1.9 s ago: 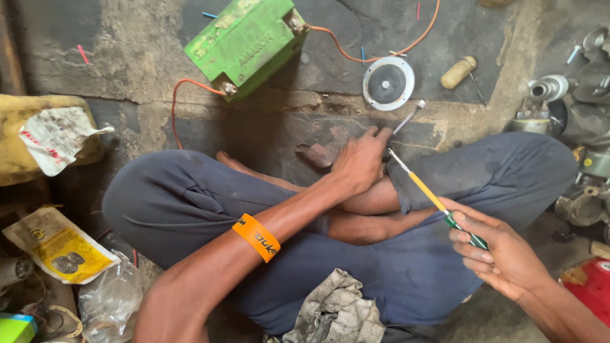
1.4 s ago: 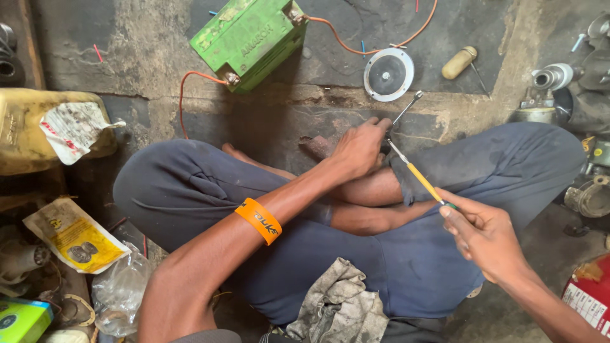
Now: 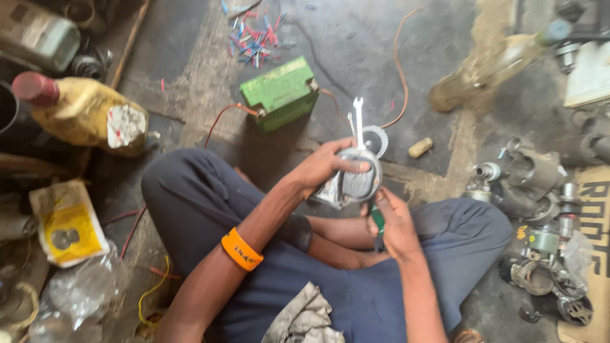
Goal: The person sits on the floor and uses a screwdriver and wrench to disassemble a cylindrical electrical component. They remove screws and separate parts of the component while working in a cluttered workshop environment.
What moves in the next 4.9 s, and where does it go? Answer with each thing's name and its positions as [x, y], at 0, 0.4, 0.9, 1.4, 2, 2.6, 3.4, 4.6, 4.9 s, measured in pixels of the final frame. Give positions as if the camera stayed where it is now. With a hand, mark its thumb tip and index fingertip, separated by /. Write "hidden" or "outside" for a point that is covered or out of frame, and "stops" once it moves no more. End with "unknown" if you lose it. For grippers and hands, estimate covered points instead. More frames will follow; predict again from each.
black round horn: [355, 175] [314, 151] [348, 296] [353, 327] [360, 333] [328, 230] [305, 149] [328, 161] [328, 162]
green and yellow screwdriver: [376, 217] [379, 218] [403, 216] [400, 257] [392, 298] [377, 313] [384, 182] [377, 215] [376, 216]
small silver wrench: [359, 124] [292, 84] [380, 244] [397, 286] [400, 314] [334, 182] [282, 106] [331, 133] [334, 132]
left hand: [367, 166]/[368, 157] [319, 137]/[322, 113] [357, 314]/[372, 293] outside/[368, 329] outside/[372, 322] [343, 247]/[332, 226] [315, 143]/[302, 135] [338, 168]/[324, 150] [337, 170]/[325, 152]
right hand: [380, 191]/[364, 189] [394, 222]/[376, 233] [417, 224]/[409, 207] [417, 258]/[404, 254] [419, 301]/[384, 297] [391, 310]/[384, 305] [395, 184]/[397, 186] [395, 220]/[377, 214] [394, 222]/[377, 217]

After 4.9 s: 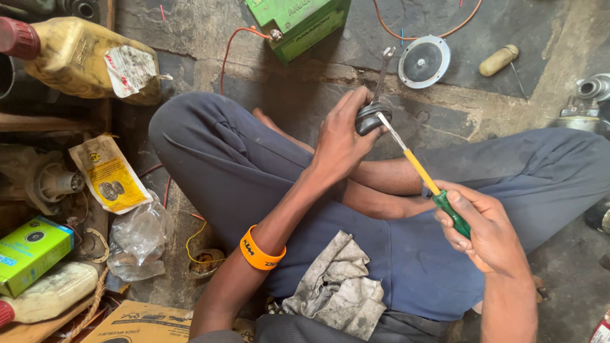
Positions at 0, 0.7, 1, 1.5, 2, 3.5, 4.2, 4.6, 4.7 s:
black round horn: [372, 117] [375, 141] [376, 143] [377, 143] [379, 145] [380, 139] stops
green and yellow screwdriver: [430, 184] [430, 199] [424, 207] [420, 210] [431, 201] [449, 190] [435, 186] [446, 184] [447, 190]
small silver wrench: [382, 74] [395, 106] [398, 107] [402, 107] [399, 110] [390, 107] [380, 107] [380, 105] [390, 103]
left hand: [384, 128]/[369, 103] [380, 149]/[375, 128] [381, 152]/[377, 129] [382, 154]/[378, 132] [380, 154]/[381, 127] [382, 148]/[380, 118] [380, 144]/[377, 121] [387, 145]/[379, 114] [387, 148]/[380, 117]
right hand: [455, 195]/[431, 183] [458, 212]/[430, 204] [451, 224]/[424, 208] [445, 228]/[421, 214] [451, 220]/[434, 201] [478, 210]/[470, 192] [451, 213]/[451, 182] [469, 213]/[467, 183] [469, 217]/[458, 194]

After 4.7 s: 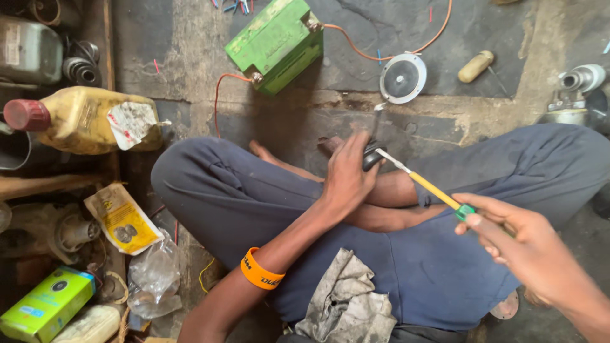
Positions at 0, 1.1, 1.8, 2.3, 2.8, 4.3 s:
green and yellow screwdriver: [443, 197] [439, 209] [435, 209] [428, 194] [436, 202] [442, 188]
small silver wrench: [376, 121] [382, 121] [387, 125] [367, 125] [390, 122] [382, 131]
left hand: [379, 163]/[368, 135] [388, 166]/[377, 144] [380, 168]/[373, 144] [372, 163]/[363, 142] [377, 166]/[372, 138] [374, 167]/[370, 148]
right hand: [468, 222]/[456, 200] [470, 239]/[452, 217] [464, 233]/[443, 214] [447, 219]/[441, 192] [465, 226]/[455, 207] [486, 218]/[449, 186]

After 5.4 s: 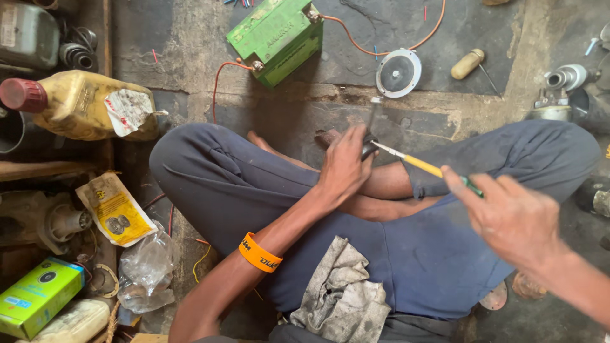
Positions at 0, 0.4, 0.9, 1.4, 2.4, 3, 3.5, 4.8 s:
green and yellow screwdriver: [434, 171] [443, 190] [426, 177] [427, 190] [420, 192] [418, 209] [421, 197] [412, 174]
small silver wrench: [372, 115] [387, 113] [372, 116] [384, 110] [385, 109] [398, 111] [402, 114] [405, 107]
right hand: [469, 199]/[445, 170] [476, 205]/[458, 191] [449, 200]/[445, 171] [445, 213]/[427, 199] [429, 212]/[420, 193] [429, 221]/[409, 210] [429, 207]/[421, 199] [419, 178]/[410, 174]

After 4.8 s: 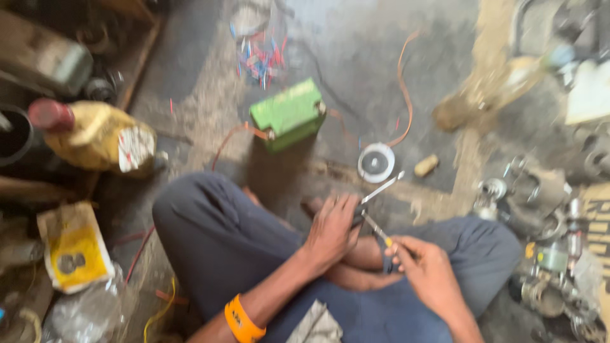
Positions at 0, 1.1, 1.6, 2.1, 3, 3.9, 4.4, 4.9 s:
black round horn: [357, 214] [347, 205] [351, 202] [353, 204] [321, 188] [337, 195] [340, 201] [336, 197]
green and yellow screwdriver: [390, 244] [384, 236] [395, 256] [386, 237] [430, 237] [381, 224] [368, 218] [365, 211]
small silver wrench: [382, 188] [370, 179] [367, 182] [370, 181] [333, 180] stops
left hand: [359, 223]/[358, 198] [354, 213]/[349, 193] [353, 210]/[353, 186] [356, 213]/[353, 196] [330, 183]/[317, 175] [341, 203]/[338, 185] [340, 210]/[341, 192] [332, 206]/[334, 177]
right hand: [396, 248]/[388, 243] [382, 236]/[370, 226] [381, 232]/[369, 235] [384, 241]/[385, 231] [419, 213]/[406, 205] [367, 204]/[362, 204] [347, 203]/[347, 202] [346, 196]/[345, 197]

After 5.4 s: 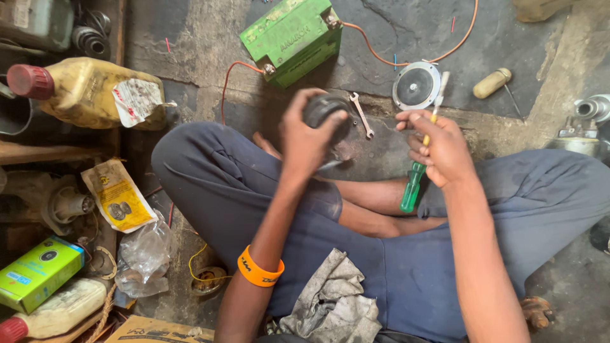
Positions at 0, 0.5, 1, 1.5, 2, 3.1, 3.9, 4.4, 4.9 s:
black round horn: [327, 119] [354, 134] [347, 130] [356, 140] [327, 117] [337, 129] [337, 135] [345, 135] [360, 138]
green and yellow screwdriver: [425, 143] [410, 160] [413, 134] [388, 136] [385, 144] [403, 123] [388, 134] [395, 127] [401, 131]
left hand: [343, 114]/[325, 97] [366, 140]/[353, 118] [352, 138]/[345, 115] [351, 145]/[355, 126] [335, 124]/[317, 106] [335, 115]/[347, 107] [329, 108]/[363, 120] [333, 115]/[354, 111] [359, 132]/[354, 110]
right hand: [416, 119]/[403, 121] [403, 133]/[389, 138] [393, 137]/[388, 135] [364, 141]/[367, 144] [364, 151]/[365, 153] [394, 133]/[386, 115] [376, 142]/[369, 134] [387, 138]/[381, 131] [389, 146]/[380, 135]

